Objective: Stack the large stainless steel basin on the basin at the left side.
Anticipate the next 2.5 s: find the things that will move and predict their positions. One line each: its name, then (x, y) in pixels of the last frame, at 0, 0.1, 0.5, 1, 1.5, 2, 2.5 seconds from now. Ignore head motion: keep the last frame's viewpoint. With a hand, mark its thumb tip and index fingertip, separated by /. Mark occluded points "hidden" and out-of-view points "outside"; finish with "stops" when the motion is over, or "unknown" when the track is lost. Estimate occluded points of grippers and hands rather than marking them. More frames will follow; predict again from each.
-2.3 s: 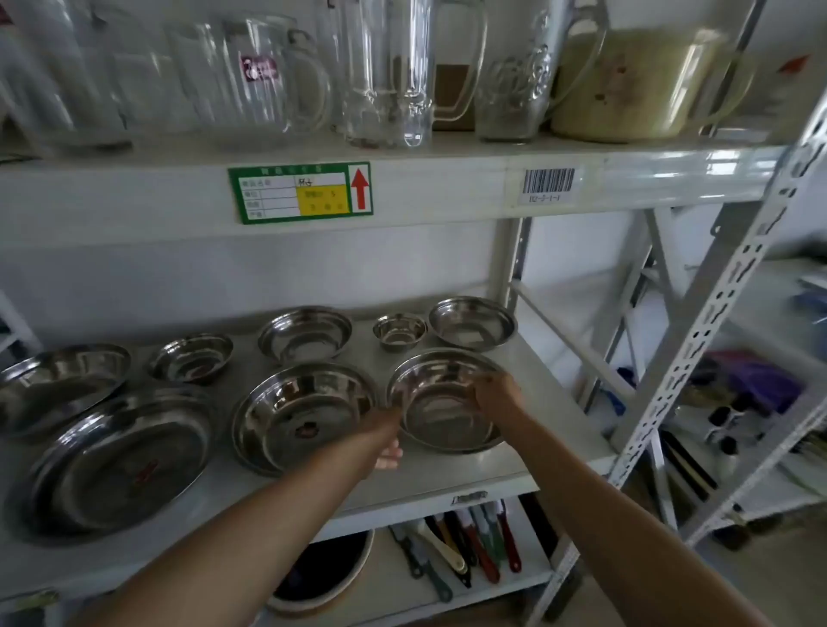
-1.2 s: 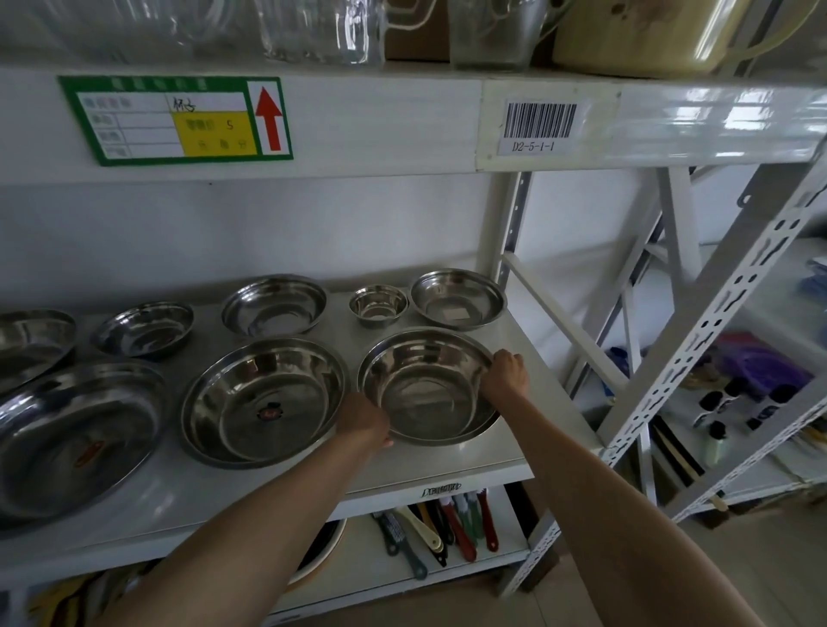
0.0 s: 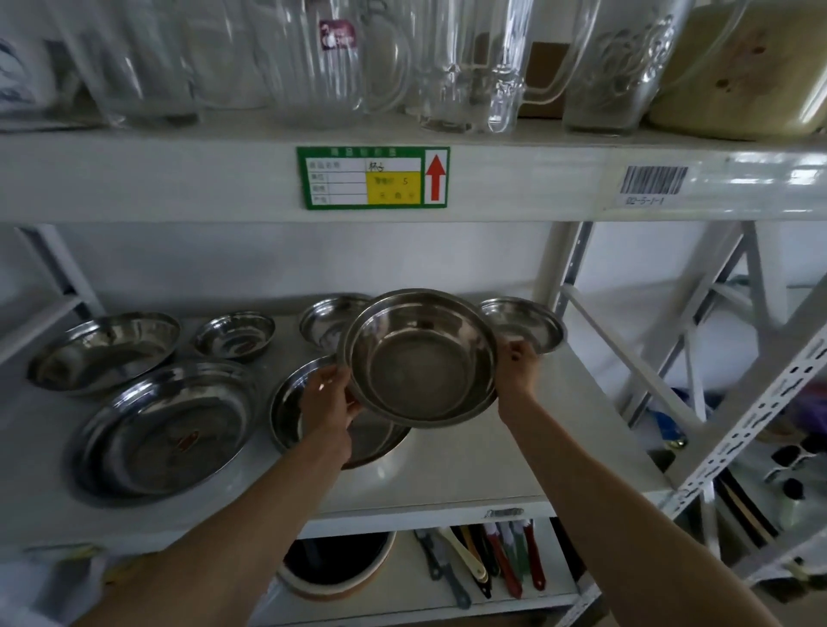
large steel basin: (421, 358) (402, 361) (348, 387) (346, 404) stops
left hand: (350, 368)/(350, 365) (330, 373)/(328, 369) (272, 399)/(270, 396) (273, 419)/(273, 422) (271, 431)/(283, 438) (272, 434)/(280, 435) (274, 420)/(278, 428)
right hand: (499, 342)/(493, 348) (479, 343)/(475, 349) (420, 366)/(419, 369) (418, 382)/(418, 388) (415, 381)/(418, 388) (410, 383)/(418, 389) (411, 380)/(408, 386)

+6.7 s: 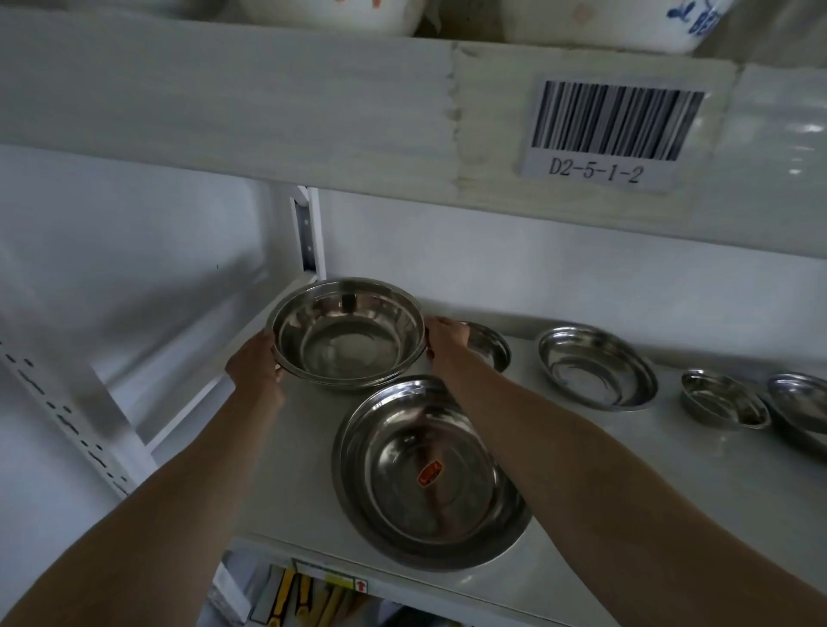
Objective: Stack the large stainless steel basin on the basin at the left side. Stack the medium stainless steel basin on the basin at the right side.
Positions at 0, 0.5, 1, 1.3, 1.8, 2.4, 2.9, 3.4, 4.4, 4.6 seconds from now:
large steel basin: (348, 332) (352, 336) (350, 342) (350, 343) (348, 345) (348, 345) (349, 334) (351, 320) (420, 333) (441, 341)
left hand: (281, 333)/(280, 337) (287, 330)/(283, 335) (285, 337)/(291, 340) (289, 340)/(286, 338) (291, 344)/(281, 339) (298, 354)/(290, 356) (298, 344)/(287, 341) (294, 329)/(282, 322) (346, 343)/(338, 334) (371, 351)/(358, 341)
right hand: (421, 325)/(417, 326) (418, 334)/(419, 333) (423, 338)/(417, 346) (419, 338)/(415, 347) (412, 343)/(420, 346) (414, 345)/(420, 348) (413, 331)/(417, 342) (416, 320)/(422, 330) (489, 347)/(493, 357) (517, 360)/(522, 368)

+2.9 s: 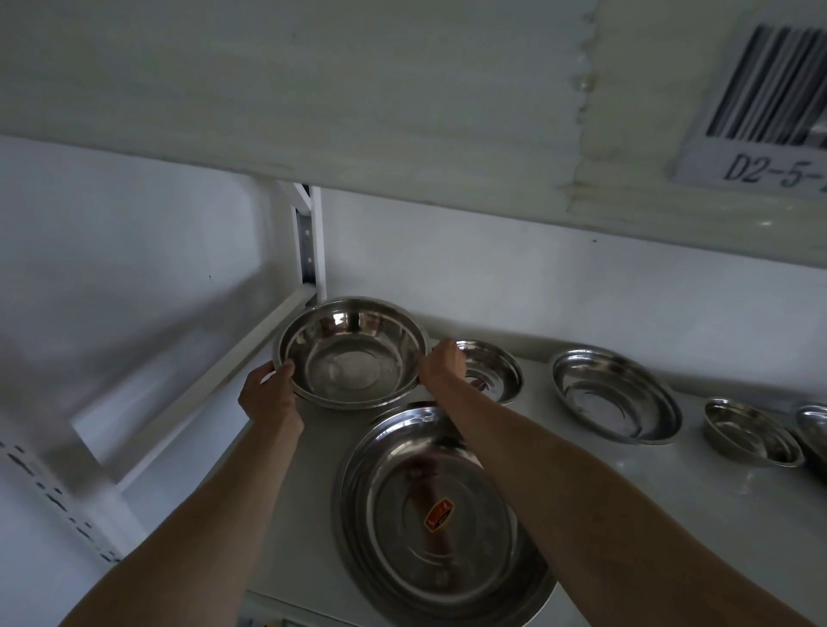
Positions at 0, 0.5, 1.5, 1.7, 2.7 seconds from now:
large steel basin: (351, 353) (354, 339) (432, 357) (456, 368) (660, 483)
left hand: (295, 364)/(284, 359) (292, 348)/(278, 340) (352, 368)/(341, 358) (380, 379)/(364, 366) (590, 491)/(557, 465)
right hand: (420, 351)/(424, 364) (424, 340)/(431, 351) (507, 374)/(511, 385) (538, 389)/(543, 399) (750, 517)/(741, 518)

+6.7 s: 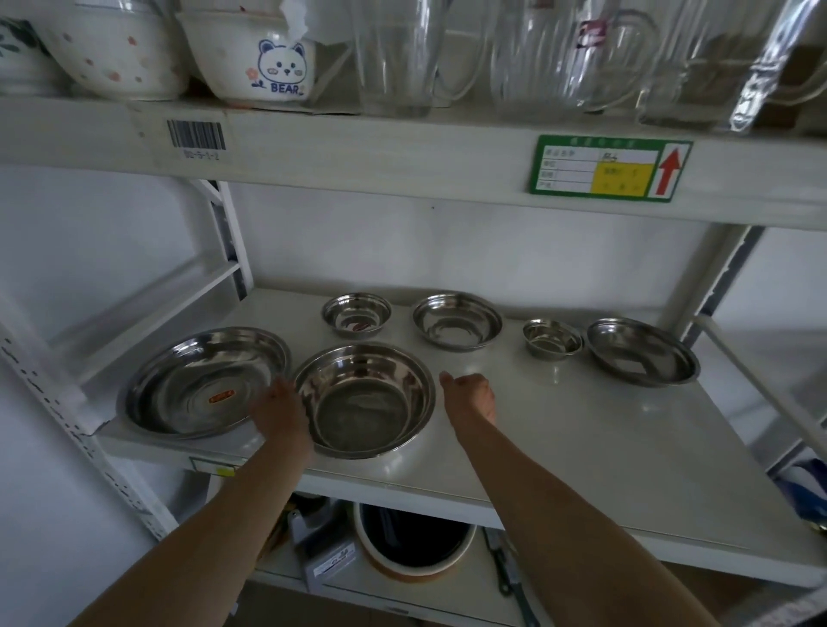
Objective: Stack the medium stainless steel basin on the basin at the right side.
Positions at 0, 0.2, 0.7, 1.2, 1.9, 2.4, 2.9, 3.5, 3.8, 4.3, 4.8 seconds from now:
medium steel basin with white label: (642, 352) (642, 352) (642, 352) (642, 352) (642, 352) (641, 351) (641, 338) (561, 304) (506, 293) (464, 306) (458, 317)
right hand: (444, 374)/(448, 398) (460, 365)/(466, 389) (528, 360)/(532, 381) (622, 370)/(618, 377) (671, 378)/(673, 400) (657, 380)/(656, 387) (658, 372)/(655, 372) (584, 338)/(580, 338) (538, 315)/(533, 318) (492, 323)/(492, 328) (494, 329)/(500, 334)

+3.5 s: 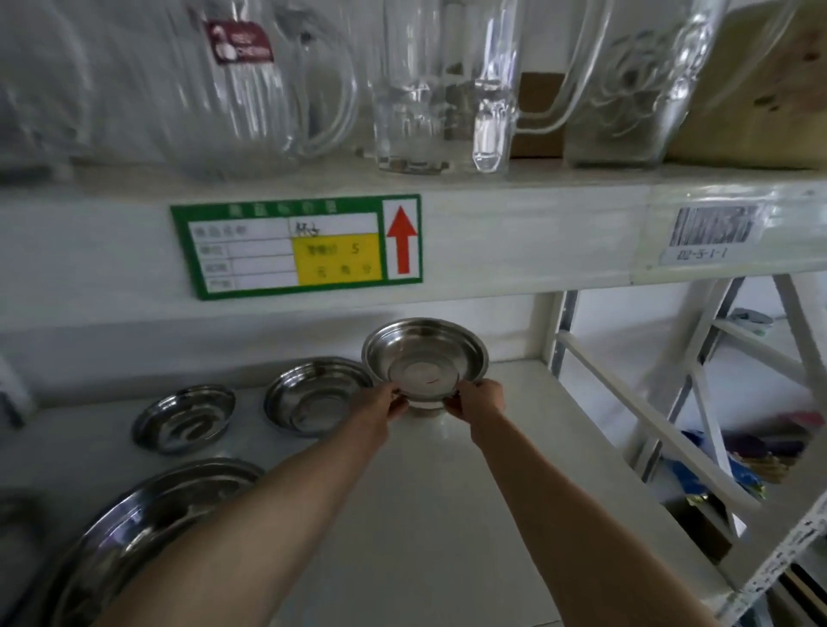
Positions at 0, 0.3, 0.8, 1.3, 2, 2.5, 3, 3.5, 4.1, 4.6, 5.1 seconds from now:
medium steel basin with white label: (424, 359) (364, 360) (325, 381) (323, 395) (328, 400) (328, 403) (326, 401) (340, 381) (381, 415) (400, 492) (396, 515)
left hand: (400, 384)/(400, 382) (329, 381)/(328, 374) (285, 397)/(279, 398) (285, 411)/(267, 419) (290, 425)/(277, 429) (288, 426)/(278, 425) (286, 428)/(286, 422) (299, 414)/(294, 415) (344, 456)/(334, 463) (366, 552)/(362, 552) (356, 583)/(351, 581)
right hand: (455, 392)/(452, 391) (403, 376)/(398, 380) (357, 395)/(357, 401) (362, 399)/(373, 401) (362, 402)/(383, 391) (350, 411)/(360, 424) (355, 420)/(349, 424) (369, 404)/(365, 401) (437, 443)/(427, 442) (465, 533)/(452, 532) (464, 560)/(454, 567)

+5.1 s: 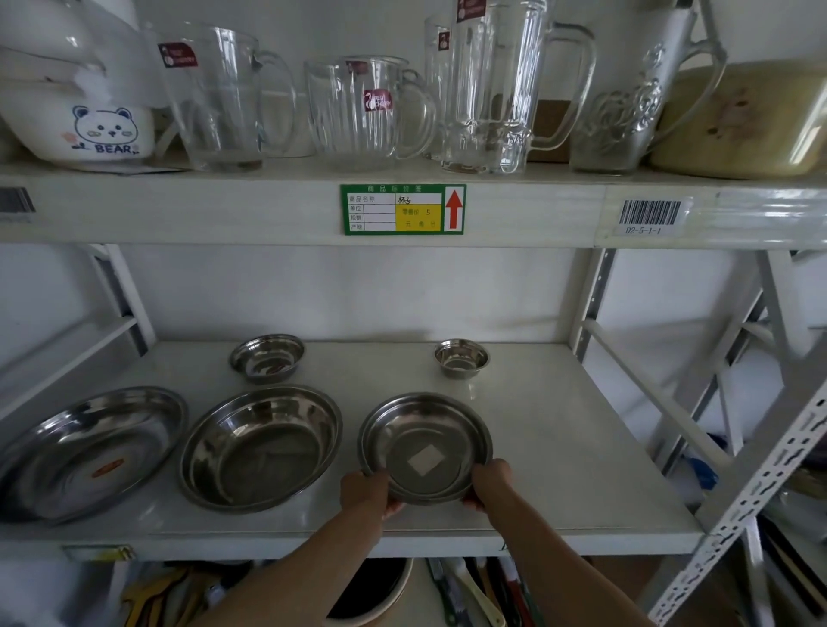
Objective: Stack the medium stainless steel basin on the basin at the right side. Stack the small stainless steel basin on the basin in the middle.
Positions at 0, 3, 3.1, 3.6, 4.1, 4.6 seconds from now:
small steel bowl with red sticker: (267, 357) hidden (268, 361) (268, 361) (280, 344) (328, 324)
smallest steel bowl: (460, 357) (462, 356) (463, 356) (464, 360) (457, 353) (465, 335)
right hand: (477, 477)/(468, 480) (457, 362)/(463, 367) (459, 364)/(463, 369) (459, 380)/(473, 379) (460, 372)/(466, 367) (476, 359)/(474, 348)

